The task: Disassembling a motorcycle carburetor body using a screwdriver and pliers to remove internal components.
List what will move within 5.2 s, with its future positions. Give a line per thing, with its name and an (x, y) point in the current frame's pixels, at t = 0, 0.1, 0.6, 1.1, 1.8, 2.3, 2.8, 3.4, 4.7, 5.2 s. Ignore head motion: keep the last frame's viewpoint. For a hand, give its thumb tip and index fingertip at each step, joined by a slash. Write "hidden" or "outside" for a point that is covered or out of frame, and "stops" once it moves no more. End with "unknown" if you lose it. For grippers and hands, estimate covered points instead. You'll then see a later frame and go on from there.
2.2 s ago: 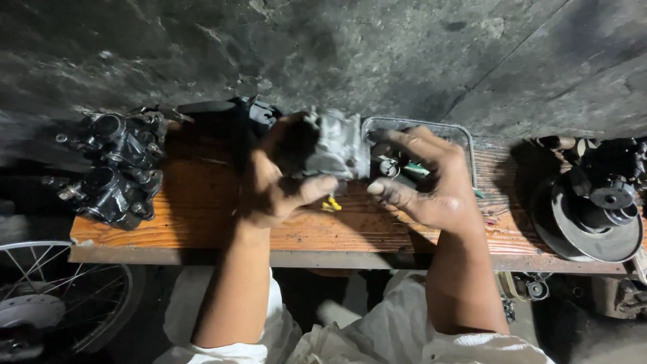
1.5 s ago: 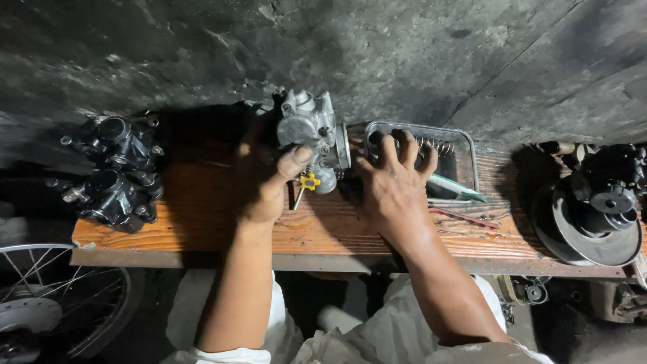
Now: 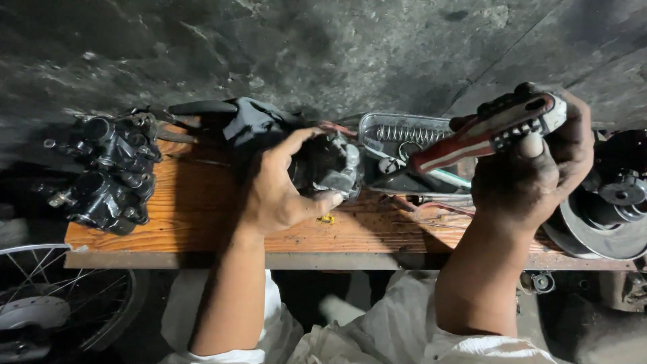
grey metal carburetor body: (319, 170) (321, 170) (333, 176) stops
grey metal float bowl: (339, 169) (342, 171) (351, 178) stops
screwdriver with stars-and-stripes handle: (467, 142) (469, 142) (457, 135) (447, 137) (451, 143) (445, 138) stops
left hand: (339, 196)/(338, 134) (341, 202)/(336, 140) (353, 204)/(347, 152) (351, 205)/(346, 149) (350, 205)/(346, 149) (350, 207)/(342, 150) (352, 207)/(344, 149) (352, 207)/(345, 155) (351, 207)/(343, 148) (353, 206)/(346, 153)
right hand: (531, 139)/(532, 105) (532, 137)/(534, 101) (511, 113)/(507, 89) (498, 115)/(496, 90) (508, 132)/(509, 84) (488, 135)/(526, 61) (486, 137)/(527, 62) (494, 134)/(516, 73) (490, 130)/(513, 60) (485, 136)/(516, 65)

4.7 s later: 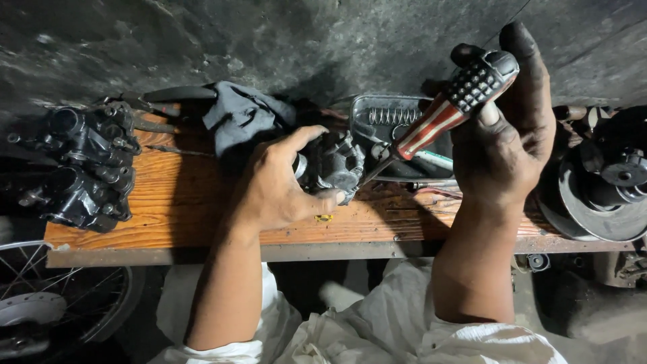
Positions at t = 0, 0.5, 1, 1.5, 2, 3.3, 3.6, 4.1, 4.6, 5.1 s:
screwdriver with stars-and-stripes handle: (439, 118) (438, 119) (439, 121) (438, 118) (438, 118) (438, 117) (440, 118) (445, 120) (489, 91) (442, 97)
right hand: (488, 112)/(514, 32) (483, 118)/(517, 38) (485, 122)/(524, 43) (481, 124)/(519, 39) (471, 117)/(524, 34) (462, 123)/(512, 29) (481, 123)/(524, 30) (488, 124)/(535, 40) (539, 90)/(616, 43) (487, 99)/(550, 62)

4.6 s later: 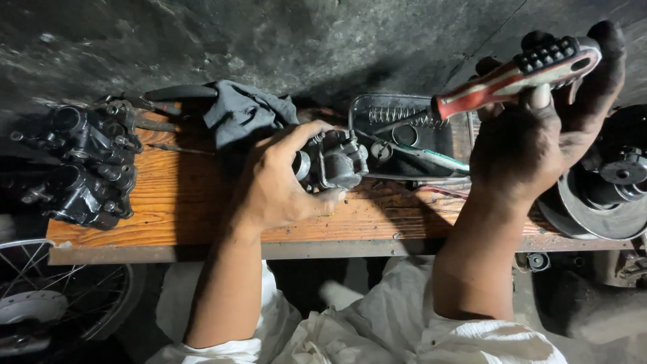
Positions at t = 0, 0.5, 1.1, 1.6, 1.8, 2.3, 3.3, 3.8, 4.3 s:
screwdriver with stars-and-stripes handle: (487, 90) (440, 96) (430, 99) (435, 97) (435, 97) (436, 101) (435, 99) stops
right hand: (536, 89)/(613, 42) (485, 97)/(547, 60) (470, 94)/(517, 60) (477, 87)/(512, 67) (480, 88)/(512, 65) (486, 120)/(511, 41) (487, 100)/(528, 33) stops

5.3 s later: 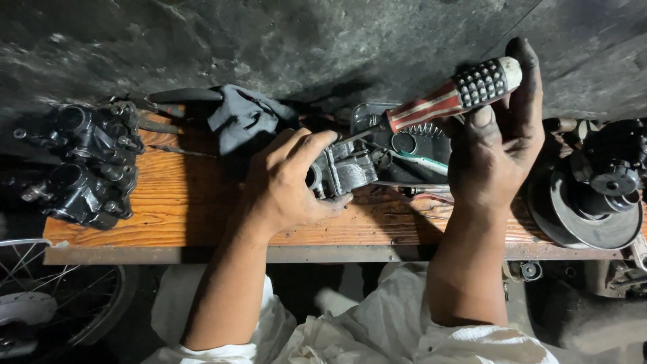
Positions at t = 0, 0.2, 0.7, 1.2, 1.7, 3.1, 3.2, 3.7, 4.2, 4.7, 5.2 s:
grey metal carburetor body: (319, 173) (319, 173) (318, 172) (318, 172) (318, 173) (318, 173) (318, 173) (282, 158) (287, 157) (291, 157) (284, 153)
grey metal float bowl: (353, 169) (352, 168) (351, 168) (352, 168) (351, 168) (351, 168) (351, 168) (313, 155) (316, 151) (321, 153) (313, 146)
screwdriver with stars-and-stripes handle: (436, 105) (434, 105) (435, 105) (435, 105) (435, 106) (434, 106) (438, 104) (414, 104) (348, 117) (343, 119) (334, 128)
left hand: (346, 189)/(335, 137) (345, 190)/(334, 136) (346, 190)/(333, 136) (346, 189)/(334, 137) (346, 188)/(334, 136) (344, 189)/(333, 135) (345, 188)/(332, 134) (320, 181)/(292, 121) (319, 178)/(296, 122) (328, 185)/(305, 124) (324, 173)/(280, 111)
right hand: (479, 110)/(525, 48) (474, 111)/(520, 46) (477, 111)/(529, 46) (479, 111)/(523, 47) (479, 113)/(513, 49) (471, 119)/(531, 55) (475, 115)/(537, 52) (444, 108)/(486, 75) (367, 127)/(411, 95) (371, 128)/(399, 97) (354, 154)/(354, 143)

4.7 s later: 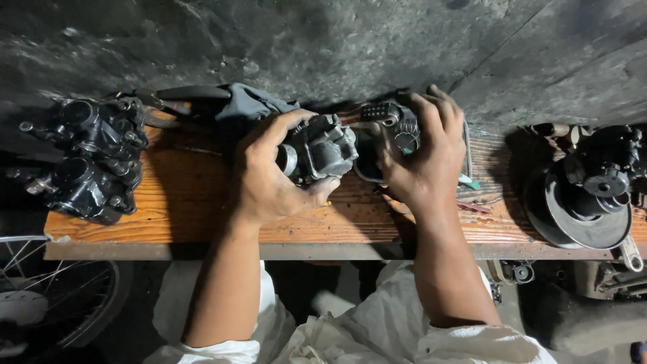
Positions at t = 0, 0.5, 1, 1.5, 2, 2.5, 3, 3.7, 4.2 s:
grey metal carburetor body: (301, 153) (295, 149) (301, 149) (303, 151) (307, 154) (314, 160) (320, 166) (335, 175) (341, 184)
grey metal float bowl: (331, 150) (323, 142) (331, 143) (333, 144) (338, 149) (344, 156) (350, 160) (366, 173) (371, 184)
left hand: (337, 181)/(315, 121) (333, 169)/(292, 108) (339, 168)/(305, 111) (338, 168)/(305, 111) (341, 171)/(317, 114) (344, 178)/(326, 121) (350, 185)/(332, 126) (364, 194)/(353, 140) (378, 216)/(366, 149)
right hand: (378, 127)/(405, 97) (362, 151)/(362, 141) (361, 155)/(363, 151) (407, 139)/(410, 138) (408, 164)/(406, 154) (384, 190)/(382, 175) (423, 191)/(422, 193) (412, 191)/(424, 198) (388, 185)/(394, 158)

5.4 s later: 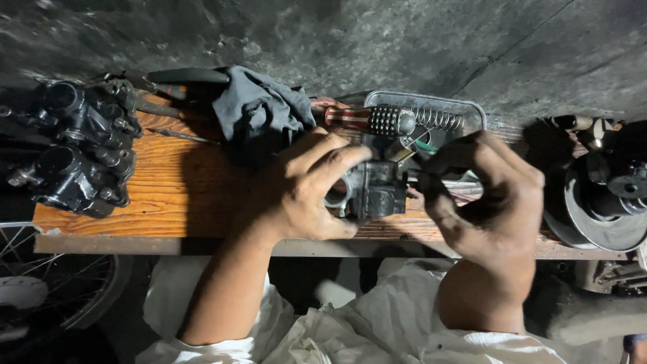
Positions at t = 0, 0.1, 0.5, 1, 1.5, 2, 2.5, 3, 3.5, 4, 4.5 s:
grey metal carburetor body: (349, 189) (346, 183) (335, 170) (337, 169) (346, 182) (345, 173) (347, 170) (353, 171) (353, 172) (333, 165) (339, 166)
grey metal float bowl: (384, 190) (383, 186) (372, 168) (376, 167) (386, 186) (501, 134) (471, 128) (452, 129) stops
left hand: (365, 212)/(368, 154) (364, 206)/(364, 145) (369, 196)/(351, 128) (372, 197)/(355, 128) (379, 215)/(371, 143) (373, 211)/(358, 131) (374, 207)/(359, 127) (369, 206)/(358, 131) (365, 211)/(355, 135) (342, 196)/(334, 128) (346, 197)/(345, 132)
right hand: (432, 189)/(437, 178) (443, 197)/(436, 188) (383, 200)/(410, 205) (389, 191)/(411, 200) (396, 212)/(403, 145) (502, 161)/(539, 106) (474, 137)/(498, 128) (445, 145)/(478, 118) (448, 158)/(469, 116) (458, 155)/(477, 176) (431, 194)/(438, 182)

